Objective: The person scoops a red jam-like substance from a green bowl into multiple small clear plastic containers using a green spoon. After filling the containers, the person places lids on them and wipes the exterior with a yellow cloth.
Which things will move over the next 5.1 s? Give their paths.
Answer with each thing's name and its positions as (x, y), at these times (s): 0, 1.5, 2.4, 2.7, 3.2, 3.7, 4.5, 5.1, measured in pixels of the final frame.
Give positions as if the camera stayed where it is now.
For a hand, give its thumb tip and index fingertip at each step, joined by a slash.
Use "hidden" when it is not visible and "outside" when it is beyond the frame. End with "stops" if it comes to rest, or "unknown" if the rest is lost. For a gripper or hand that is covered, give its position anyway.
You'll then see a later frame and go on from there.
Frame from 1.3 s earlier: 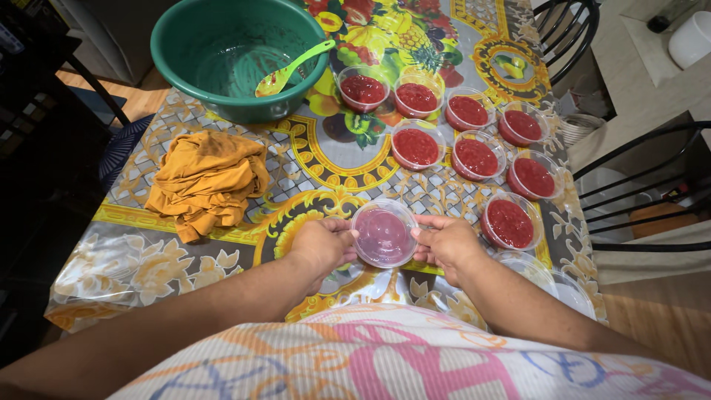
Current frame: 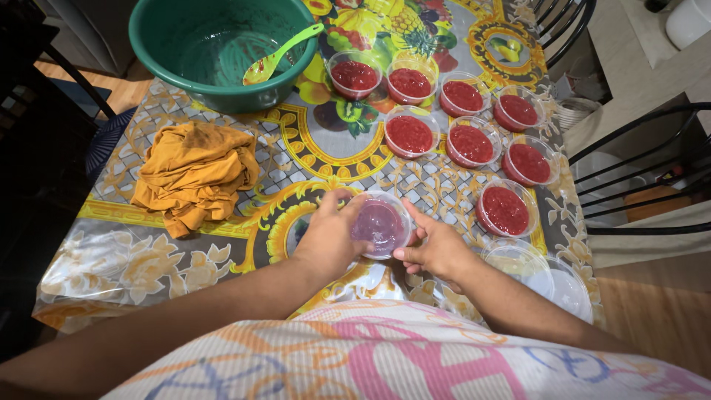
lidded clear plastic container of red jam: (379, 226) (369, 223) (369, 222) (372, 219) (365, 218) (369, 218) (382, 223) (381, 223)
left hand: (368, 253)/(363, 199) (371, 265)/(355, 189) (362, 258)/(355, 191) (349, 235)/(332, 195) (340, 222)/(345, 218) (342, 225)/(348, 221) (392, 268)/(383, 183) (393, 265)/(381, 190)
right hand: (397, 256)/(405, 203) (378, 262)/(372, 186) (373, 257)/(371, 190) (375, 247)/(381, 177) (346, 261)/(336, 204) (343, 267)/(334, 205) (376, 241)/(392, 185) (374, 240)/(392, 190)

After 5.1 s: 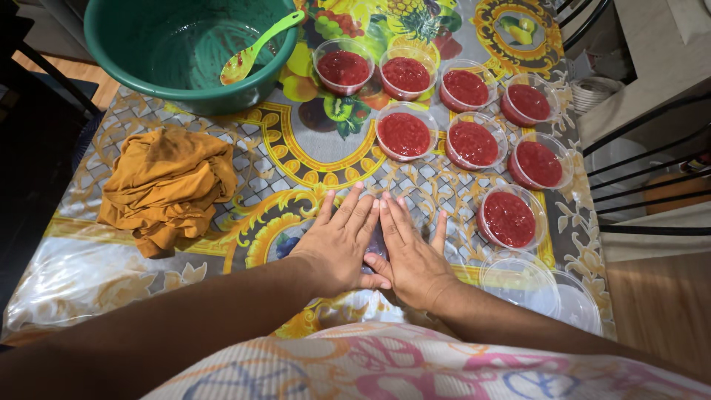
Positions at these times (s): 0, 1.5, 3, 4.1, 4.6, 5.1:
lidded clear plastic container of red jam: (374, 240) (353, 226) (171, 169) (246, 199) (315, 209) (303, 194)
yellow cloth: (168, 187) (168, 187) (168, 187) (323, 270) (277, 315) (264, 340)
left hand: (387, 287)/(375, 205) (302, 229)/(312, 198) (84, 193)/(115, 186) (195, 174)/(241, 172) (251, 148)/(312, 154) (238, 136)/(301, 157)
right hand: (368, 257)/(387, 204) (332, 243)/(332, 191) (231, 174)/(227, 184) (372, 189)/(373, 191) (295, 186)/(289, 165) (329, 195)/(330, 183)

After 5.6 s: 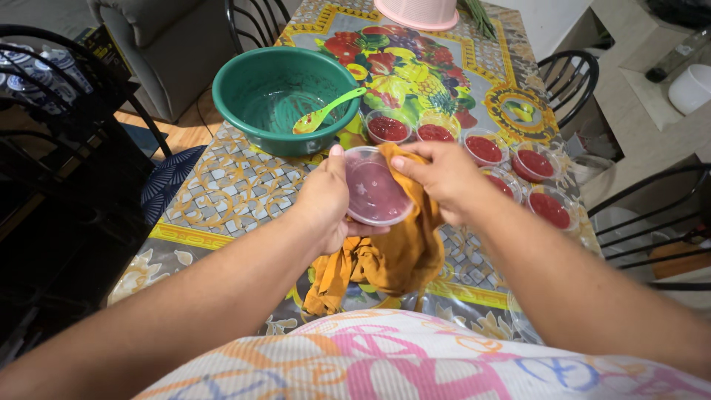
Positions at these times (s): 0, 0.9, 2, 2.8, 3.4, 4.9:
lidded clear plastic container of red jam: (375, 187) (361, 170) (306, 150) (406, 191) (382, 177) (382, 202)
yellow cloth: (389, 239) (376, 246) (266, 225) (266, 225) (271, 209) (293, 257)
large green plastic bowl: (287, 100) (287, 100) (287, 100) (287, 100) (287, 100) (310, 74)
left hand: (336, 152)/(365, 163) (330, 145)/(338, 164) (264, 120)/(291, 139) (405, 211)/(387, 194) (292, 266)/(319, 256) (299, 114)/(300, 116)
right hand: (394, 161)/(389, 157) (393, 180)/(399, 178) (351, 133)/(336, 152) (432, 202)/(426, 198) (396, 189)/(399, 184) (418, 218)/(420, 212)

